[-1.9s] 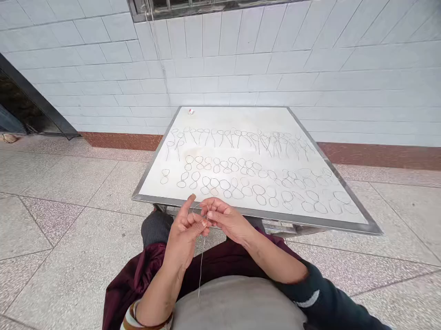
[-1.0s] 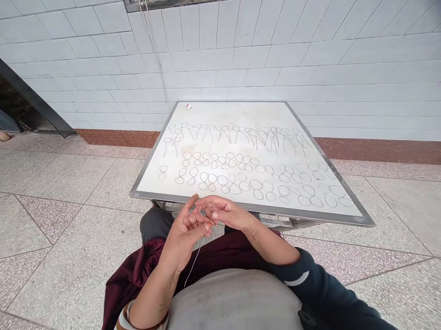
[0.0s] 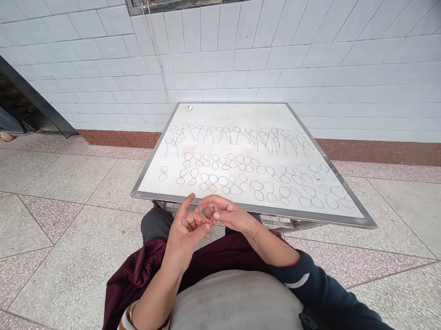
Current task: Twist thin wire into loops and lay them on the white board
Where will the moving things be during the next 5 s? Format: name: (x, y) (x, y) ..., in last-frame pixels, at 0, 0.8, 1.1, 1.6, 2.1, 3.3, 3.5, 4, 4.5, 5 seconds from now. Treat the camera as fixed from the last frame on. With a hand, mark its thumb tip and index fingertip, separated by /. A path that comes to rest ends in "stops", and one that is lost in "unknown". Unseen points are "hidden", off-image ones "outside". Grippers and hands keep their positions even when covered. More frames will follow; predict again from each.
thin looped wire with twisted stem: (209, 217) (202, 221) (202, 223) (201, 223) (199, 224) (190, 214) (183, 215) (176, 210) (196, 208) (200, 220)
left hand: (212, 223)/(194, 196) (211, 225)/(198, 201) (213, 228)/(201, 203) (209, 226)/(204, 205) (206, 226)/(201, 206) (189, 212)/(175, 194) (183, 207)/(167, 192) (174, 204)/(157, 193) (196, 213)/(181, 195) (202, 216)/(192, 196)
right hand: (213, 215)/(200, 205) (204, 223)/(198, 220) (205, 224)/(198, 226) (201, 222)/(196, 226) (198, 222)/(193, 227) (196, 212)/(194, 215) (183, 232)/(187, 228) (180, 245)/(184, 244) (194, 197)/(188, 198) (196, 199)/(193, 203)

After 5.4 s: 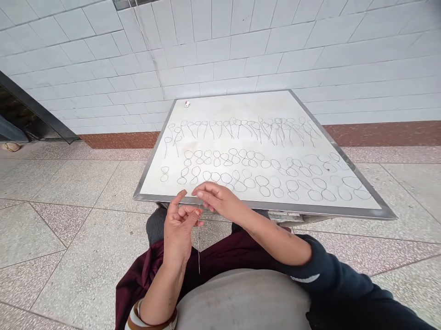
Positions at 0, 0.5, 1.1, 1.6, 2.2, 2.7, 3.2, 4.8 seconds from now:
thin looped wire with twisted stem: (199, 220) (189, 211) (188, 215) (181, 218) (190, 228) (199, 237) (198, 226) (175, 150)
left hand: (200, 209)/(185, 192) (187, 202)/(173, 190) (186, 206)/(175, 193) (172, 205)/(160, 194) (185, 212)/(169, 190) (206, 224)/(192, 192) (205, 211)/(189, 189) (161, 199)/(156, 192)
right hand: (198, 197)/(196, 198) (194, 219)/(188, 214) (198, 221)/(196, 224) (201, 228)/(199, 234) (200, 206)/(192, 206) (206, 217)/(188, 220) (205, 204)/(192, 206) (177, 155)/(179, 156)

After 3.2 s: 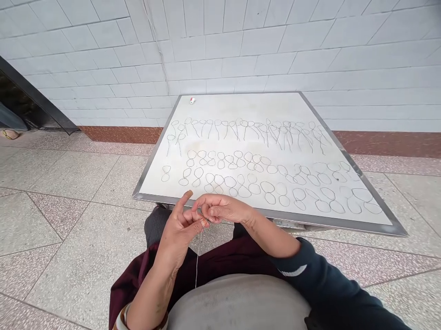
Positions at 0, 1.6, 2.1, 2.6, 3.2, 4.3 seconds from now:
thin looped wire with twisted stem: (201, 234) (178, 148) (183, 145) (179, 144) stops
thin figure-eight wire loop: (166, 172) (166, 172) (166, 172) (166, 172) (165, 175) (190, 212)
left hand: (209, 219)/(192, 192) (160, 200)/(156, 192) (168, 211)/(167, 204) (166, 210)/(163, 202) (159, 211)/(153, 203) (184, 216)/(170, 199)
right hand: (209, 212)/(194, 211) (180, 153)/(181, 155) (182, 146)/(185, 147) (180, 131)/(180, 136) (170, 174)/(168, 178) (192, 215)/(191, 213)

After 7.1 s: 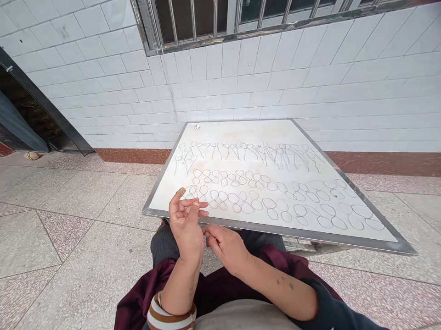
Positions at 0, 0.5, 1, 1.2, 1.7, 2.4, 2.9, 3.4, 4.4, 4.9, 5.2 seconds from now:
thin figure-eight wire loop: (203, 224) (219, 215) (218, 216) (218, 218) (220, 219) (223, 222) (223, 226) (222, 228) (222, 219) (217, 226) (212, 234)
left hand: (197, 201)/(184, 190) (218, 215)/(212, 205) (217, 223)/(224, 220) (216, 227)/(224, 219) (218, 233)/(226, 222) (211, 240)/(223, 229) (212, 251)/(222, 242) (213, 257)/(221, 249) (221, 222)/(210, 202) (215, 221)/(205, 203) (211, 220)/(203, 204)
right hand: (210, 235)/(202, 237) (223, 213)/(219, 214) (222, 216)/(219, 215) (222, 217)/(220, 217) (224, 216)/(222, 216) (225, 216)/(226, 217) (230, 211)/(231, 214) (228, 214)/(228, 215) (224, 216)/(227, 210) (221, 221)/(221, 219) (217, 226)/(217, 223)

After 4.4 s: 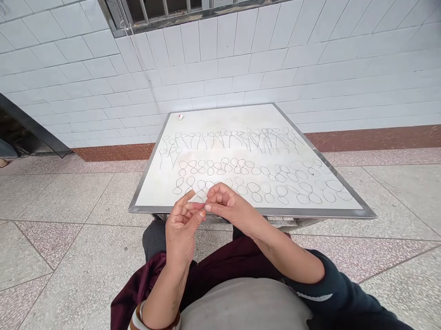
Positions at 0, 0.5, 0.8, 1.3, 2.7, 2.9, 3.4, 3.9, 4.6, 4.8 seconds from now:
thin figure-eight wire loop: (205, 209) (200, 216) (196, 225) (196, 218) (191, 218) (193, 221) (198, 229) (205, 232) (201, 238) (205, 248)
left hand: (204, 212)/(192, 193) (197, 212)/(187, 195) (194, 212)/(186, 196) (192, 212)/(181, 196) (191, 214)/(187, 197) (192, 218)/(189, 198) (197, 228)/(190, 205) (189, 234)/(183, 211) (197, 238)/(191, 214) (199, 249)/(193, 223)
right hand: (206, 206)/(209, 200) (203, 211)/(203, 209) (200, 216)/(201, 214) (197, 222)/(198, 210) (201, 222)/(191, 220) (203, 224)/(193, 222) (214, 225)/(203, 228) (229, 221)/(219, 224) (216, 235)/(205, 238) (222, 244)/(212, 247)

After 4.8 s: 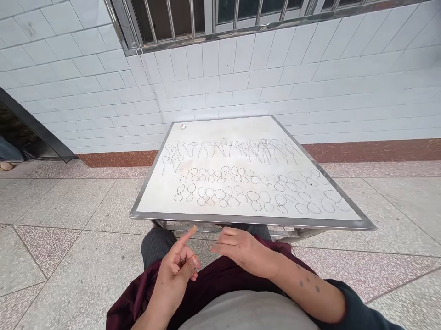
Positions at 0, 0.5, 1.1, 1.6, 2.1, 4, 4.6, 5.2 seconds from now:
thin figure-eight wire loop: (205, 254) (212, 267) (201, 222) (171, 177) (159, 179) (161, 176) stops
thin figure-eight wire loop: (184, 176) (184, 176) (184, 176) (184, 176) (184, 176) hidden (186, 203) (199, 216)
left hand: (198, 254)/(194, 229) (195, 264)/(194, 238) (169, 209)/(160, 191) (167, 237)/(168, 229) (169, 236)/(172, 230) (168, 230)/(170, 227) (175, 215)/(169, 201) (190, 230)/(181, 209)
right hand: (221, 250)/(211, 254) (233, 256)/(226, 264) (215, 233)/(211, 237) (183, 187)/(180, 187) (168, 194)/(166, 188) unknown

